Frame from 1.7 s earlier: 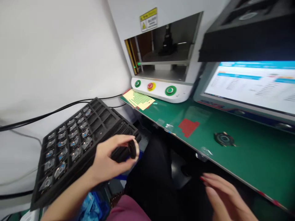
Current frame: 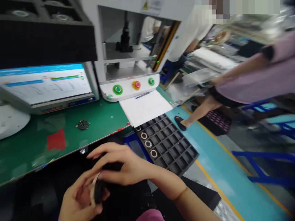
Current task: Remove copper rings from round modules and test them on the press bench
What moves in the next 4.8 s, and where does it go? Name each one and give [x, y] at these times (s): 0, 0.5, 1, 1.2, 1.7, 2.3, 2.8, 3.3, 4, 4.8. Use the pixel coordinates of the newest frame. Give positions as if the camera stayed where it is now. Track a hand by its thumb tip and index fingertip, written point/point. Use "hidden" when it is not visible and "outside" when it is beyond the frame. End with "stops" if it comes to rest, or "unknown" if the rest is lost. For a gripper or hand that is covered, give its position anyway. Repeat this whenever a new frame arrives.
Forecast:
round black watch module with copper rim: [97, 190] [89, 193] [83, 214] [88, 215] [85, 214] [87, 197] [89, 197] [89, 195] [90, 183] [91, 190]
right hand: [98, 176]/[96, 177] [97, 189]/[99, 172] [100, 182]/[102, 172] [101, 181]/[100, 178] [101, 181]/[99, 186] [95, 197]/[97, 202] [92, 197]/[97, 206] [92, 200]/[100, 200] [101, 175]/[94, 170] [94, 182]/[86, 177]

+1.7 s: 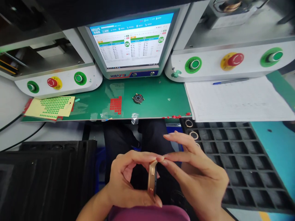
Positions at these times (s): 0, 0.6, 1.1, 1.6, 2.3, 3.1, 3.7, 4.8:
round black watch module with copper rim: [153, 179] [148, 162] [151, 163] [150, 162] [149, 151] [148, 157] [158, 157] [158, 174]
left hand: outside/[157, 159] [157, 177]/[152, 148] [161, 179]/[157, 151] [160, 177]/[156, 151] [149, 154]/[158, 154] [153, 157]/[159, 160] [160, 159]/[164, 160] [152, 153]/[159, 176]
right hand: [161, 156]/[162, 160] [159, 169]/[161, 174] [156, 167]/[163, 179] [155, 169]/[164, 174] [166, 151]/[156, 143] [151, 152]/[145, 144] [160, 151]/[152, 146] [158, 184]/[179, 146]

